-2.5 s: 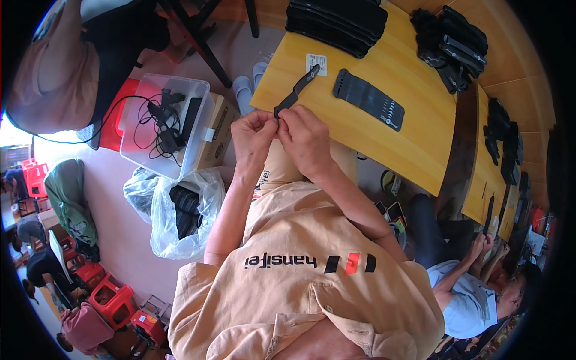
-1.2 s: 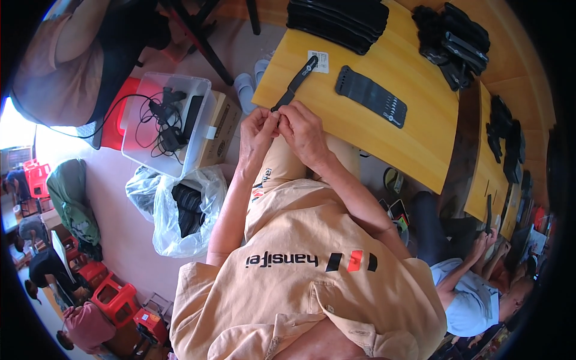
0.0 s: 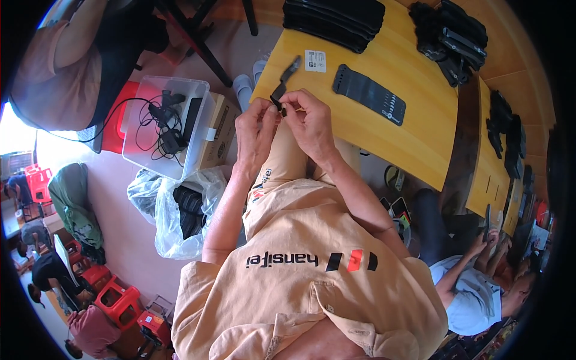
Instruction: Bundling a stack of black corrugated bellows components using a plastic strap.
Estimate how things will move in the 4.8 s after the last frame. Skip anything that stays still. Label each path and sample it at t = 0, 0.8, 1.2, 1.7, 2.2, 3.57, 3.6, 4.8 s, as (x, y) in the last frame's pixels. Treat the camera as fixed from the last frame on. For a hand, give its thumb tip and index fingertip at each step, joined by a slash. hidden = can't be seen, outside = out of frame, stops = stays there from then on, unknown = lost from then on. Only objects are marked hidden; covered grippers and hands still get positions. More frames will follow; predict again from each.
black strap with white logo: (280, 89) (275, 87) (281, 87) (281, 87) (282, 88) (279, 92) (277, 92) (277, 108)
black strap with white logo: (280, 90) (275, 88) (281, 88) (281, 88) (282, 88) (278, 92) (277, 93) (277, 108)
left hand: (275, 108)/(275, 111) (271, 110)/(272, 109) (271, 110)/(272, 110) (268, 107)/(266, 114) (271, 110)/(267, 115) (283, 113)/(277, 120) (283, 112)/(277, 120) (285, 118)/(272, 130)
right hand: (285, 105)/(283, 102) (281, 113)/(280, 107) (281, 110)/(280, 105) (278, 113)/(275, 106) (281, 110)/(278, 103) (290, 113)/(290, 110) (290, 113)/(289, 110) (291, 124)/(291, 124)

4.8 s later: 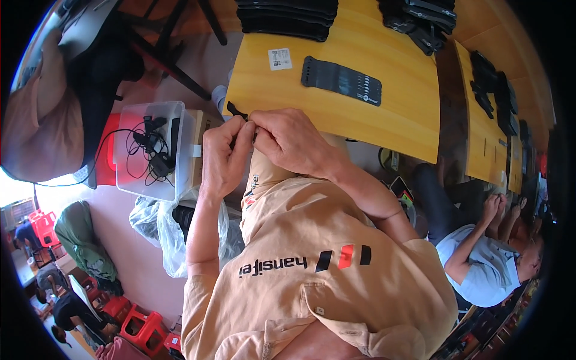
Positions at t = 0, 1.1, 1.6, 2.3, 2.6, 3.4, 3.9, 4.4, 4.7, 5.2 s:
black strap with white logo: (243, 116) (270, 101) (262, 108) (246, 126) (265, 138) (267, 148) (193, 145) (126, 158) (141, 140) (174, 128)
black strap with white logo: (243, 116) (270, 101) (262, 109) (246, 126) (262, 134) (272, 145) (302, 136) (354, 154) (412, 122) (421, 111)
left hand: (252, 125)/(243, 139) (253, 133)/(251, 134) (250, 133)/(245, 135) (256, 159)/(254, 160) (258, 161)/(262, 164) (260, 136)/(258, 157) (145, 146)/(146, 163) (103, 170)/(111, 181) (111, 149)/(119, 163) (125, 127)/(134, 145)
right hand: (260, 129)/(260, 129) (261, 134)/(265, 133) (260, 133)/(263, 132) (267, 157)/(273, 151) (271, 160)/(277, 158) (274, 140)/(281, 154) (354, 129)/(354, 146) (369, 139)/(368, 154) (447, 130)/(444, 132) (408, 132)/(414, 131)

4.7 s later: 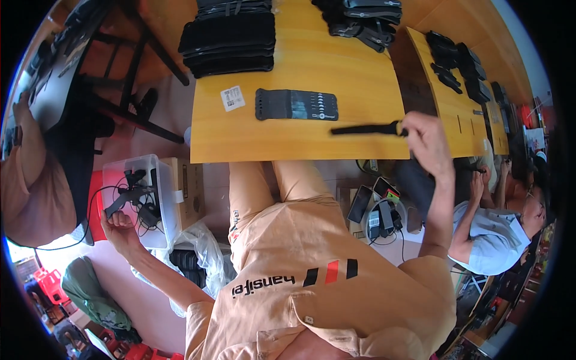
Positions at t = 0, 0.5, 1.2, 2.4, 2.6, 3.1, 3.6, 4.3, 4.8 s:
black strap with white logo: (124, 198) (149, 186) (253, 172) (295, 140) (296, 132) (296, 121) stops
black strap with white logo: (371, 129) (384, 110) stops
left hand: (100, 210)/(109, 222) (107, 193)/(119, 208) (221, 165)/(231, 179) (261, 139)/(263, 136) (261, 131)/(261, 127) (260, 120)/(258, 120) (257, 120)/(255, 121) stops
right hand: (406, 128)/(404, 131) (373, 136)/(380, 133) (262, 178)/(254, 176) (334, 142)/(328, 141) (336, 136)/(333, 134) (336, 125)/(336, 123) (338, 128)/(339, 121) stops

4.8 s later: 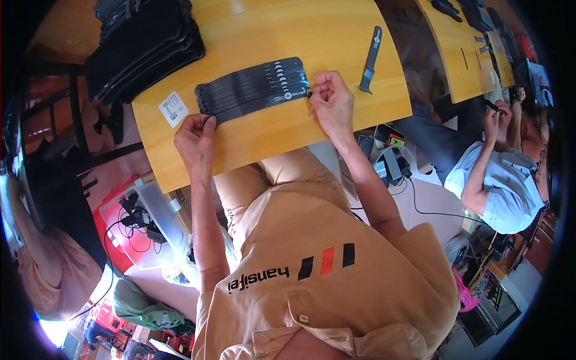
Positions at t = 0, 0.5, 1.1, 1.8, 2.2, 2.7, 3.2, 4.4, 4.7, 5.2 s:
black strap with white logo: (371, 59) (371, 59) (371, 59) (371, 59) (371, 59) (371, 59) (371, 59) (325, 164) (298, 163) (268, 121)
right hand: (312, 93)/(316, 83) (312, 93)/(315, 85) (312, 92)/(315, 86) (310, 86)/(312, 81) (311, 86)/(312, 82) (266, 118)/(270, 82) (352, 68)/(349, 45) (343, 157)/(333, 154) (340, 137)/(329, 135) (320, 102)/(317, 98)

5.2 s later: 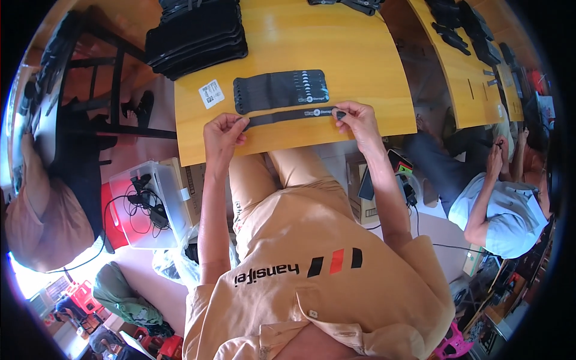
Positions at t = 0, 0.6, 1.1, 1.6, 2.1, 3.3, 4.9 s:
black strap with white logo: (290, 115) (284, 106) (285, 104) (285, 105) (284, 105) (284, 105) hidden
left hand: (246, 119)/(244, 121) (242, 109)/(236, 112) (243, 109)/(235, 112) (242, 110)/(235, 114) (243, 109)/(236, 113) (242, 109)/(234, 114) (298, 97)/(271, 71)
right hand: (336, 111)/(333, 107) (328, 104)/(327, 102) (327, 104)/(327, 101) (327, 103)/(327, 100) (328, 102)/(327, 100) (328, 105)/(327, 102) (292, 89)/(292, 68)

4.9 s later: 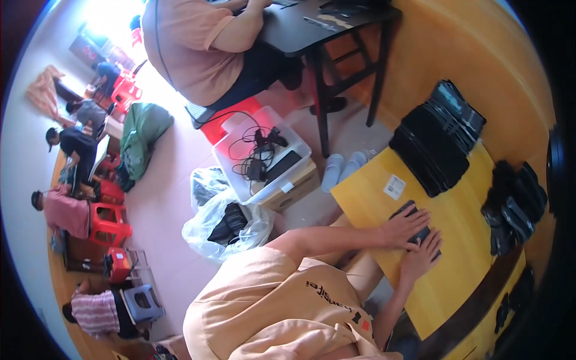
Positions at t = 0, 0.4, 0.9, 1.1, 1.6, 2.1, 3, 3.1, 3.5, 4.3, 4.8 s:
sheet of overlapping black straps: (418, 231) (418, 231) (418, 231) (418, 231) (415, 233) (449, 286) (419, 234) (418, 232) (404, 240) (397, 235) (406, 204)
left hand: (415, 247)/(424, 216) (411, 238)/(418, 207) (407, 194)/(399, 189) (414, 193)/(401, 192) (412, 198)/(401, 196) (436, 226)/(420, 229) (381, 232)/(390, 226) (381, 238)/(386, 232) (377, 228)/(378, 229) (378, 198)/(378, 207) (391, 162)/(384, 169)
right hand: (417, 237)/(432, 228) (419, 245)/(435, 236) (440, 269)/(446, 264) (440, 269)/(442, 264) (439, 269)/(437, 266) (439, 271)/(437, 267) (451, 218)/(452, 213) (450, 221)/(451, 214) (446, 228)/(440, 225) (440, 240)/(428, 237) (443, 217)/(433, 222)

